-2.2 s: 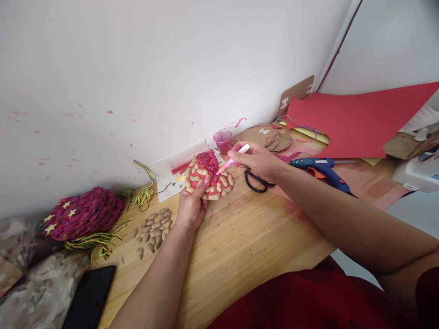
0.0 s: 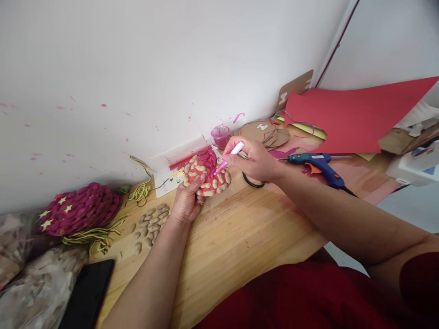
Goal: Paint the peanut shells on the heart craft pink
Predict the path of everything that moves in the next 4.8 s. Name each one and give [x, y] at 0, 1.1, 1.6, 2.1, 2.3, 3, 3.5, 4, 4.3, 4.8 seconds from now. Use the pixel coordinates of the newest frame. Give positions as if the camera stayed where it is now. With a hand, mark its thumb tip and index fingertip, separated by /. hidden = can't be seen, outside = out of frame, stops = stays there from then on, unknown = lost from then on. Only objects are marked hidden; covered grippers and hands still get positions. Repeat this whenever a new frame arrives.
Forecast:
pink and white paintbrush: [228, 159] [229, 161] [229, 159] [231, 155] [228, 160] [228, 160] [228, 161] [229, 157] [229, 161] [243, 133]
right hand: [220, 157]/[229, 156] [222, 163]/[227, 161] [224, 158]/[229, 159] [224, 156]/[231, 155] [222, 159]/[229, 158] [221, 161]/[228, 159] [221, 162]/[228, 161] [223, 159]/[229, 158] [224, 159]/[230, 158] [235, 126]/[244, 129]

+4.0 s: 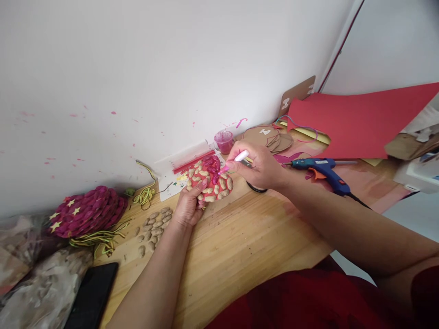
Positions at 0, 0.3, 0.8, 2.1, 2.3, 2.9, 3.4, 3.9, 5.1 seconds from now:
pink and white paintbrush: [233, 163] [232, 166] [246, 139] [226, 132] [225, 128] [224, 131] [245, 126] [237, 155] [236, 160]
right hand: [226, 165]/[232, 163] [228, 164]/[233, 164] [238, 132]/[247, 134] [219, 135]/[225, 135] [219, 130]/[224, 132] [220, 133]/[225, 134] [244, 105]/[249, 126] [230, 151]/[236, 152] [230, 159]/[235, 158]

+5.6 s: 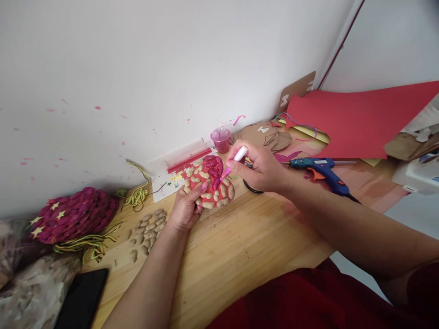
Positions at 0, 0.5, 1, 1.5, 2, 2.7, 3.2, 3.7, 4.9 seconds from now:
left hand: [211, 185]/[202, 187] [214, 187]/[205, 189] [214, 188]/[205, 188] [217, 192]/[209, 184] [215, 188]/[207, 183] [215, 186]/[207, 178] [216, 187]/[208, 178] [214, 184]/[207, 180] [205, 181]/[199, 172]

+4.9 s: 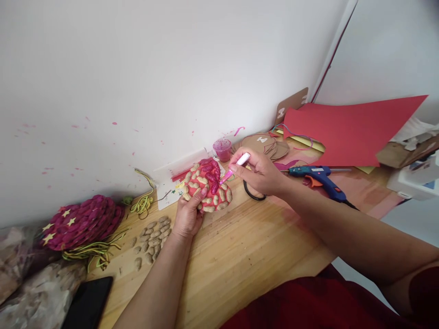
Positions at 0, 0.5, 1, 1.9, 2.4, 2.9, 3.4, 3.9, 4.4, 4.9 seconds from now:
pink and white paintbrush: [234, 169] [235, 170] [238, 164] [242, 137] [222, 140] [224, 136] [237, 162] [233, 173] [232, 179] [233, 179]
left hand: [209, 189]/[203, 180] [211, 189]/[204, 186] [208, 190]/[198, 196] [205, 186]/[197, 191] [206, 185]/[199, 191] [205, 184]/[198, 190] [208, 186]/[203, 186] [212, 188]/[208, 184] [214, 190]/[211, 188] [215, 190]/[212, 186]
right hand: [229, 169]/[234, 167] [232, 170]/[236, 170] [233, 162]/[237, 163] [238, 132]/[241, 134] [224, 143]/[222, 142] [222, 138]/[225, 138] [233, 158]/[235, 158] [231, 173]/[232, 174] [229, 179]/[230, 181] [229, 179]/[230, 181]

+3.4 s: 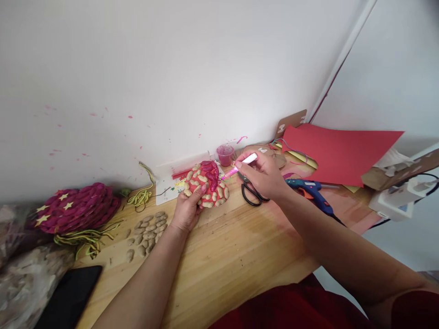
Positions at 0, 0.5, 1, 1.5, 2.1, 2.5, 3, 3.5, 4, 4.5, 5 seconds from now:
pink and white paintbrush: [239, 166] [235, 176] [233, 181] [234, 182] [234, 185] [233, 185] [233, 183] [237, 179] [244, 170] stops
left hand: [210, 185]/[204, 186] [212, 188]/[209, 184] [214, 190]/[211, 189] [215, 190]/[212, 187] [214, 190]/[211, 186] [215, 191]/[212, 187] [214, 189]/[209, 185] [207, 186]/[196, 195] [205, 186]/[196, 191] [204, 187]/[200, 189] [202, 189]/[201, 186]
right hand: [237, 162]/[238, 163] [233, 175]/[234, 177] [231, 182]/[231, 183] [231, 182]/[231, 183] [229, 186]/[229, 188] [228, 187]/[230, 190] [231, 184]/[231, 186] [235, 178]/[236, 179] [240, 169]/[240, 171] [244, 165]/[242, 167] [246, 163]/[244, 167]

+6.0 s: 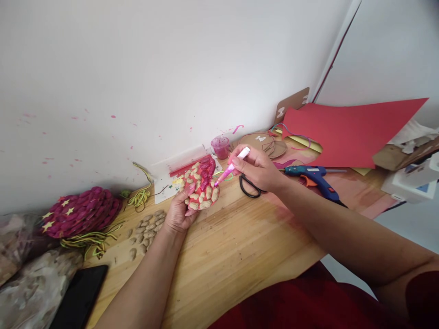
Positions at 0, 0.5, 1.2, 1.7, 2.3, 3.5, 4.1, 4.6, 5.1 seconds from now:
pink and white paintbrush: [232, 166] [233, 164] [234, 165] [232, 165] [230, 168] [231, 166] [230, 168] [232, 162] [227, 131]
left hand: [197, 184]/[197, 182] [198, 185]/[196, 183] [201, 189]/[196, 193] [202, 190]/[199, 191] [197, 187]/[195, 186] unknown
right hand: [232, 157]/[234, 160] [232, 157]/[234, 160] [233, 156]/[236, 161] [231, 157]/[235, 161] [231, 158]/[232, 161] [230, 159]/[235, 161] [231, 159]/[236, 162] [234, 156]/[238, 158] [224, 131]/[224, 131]

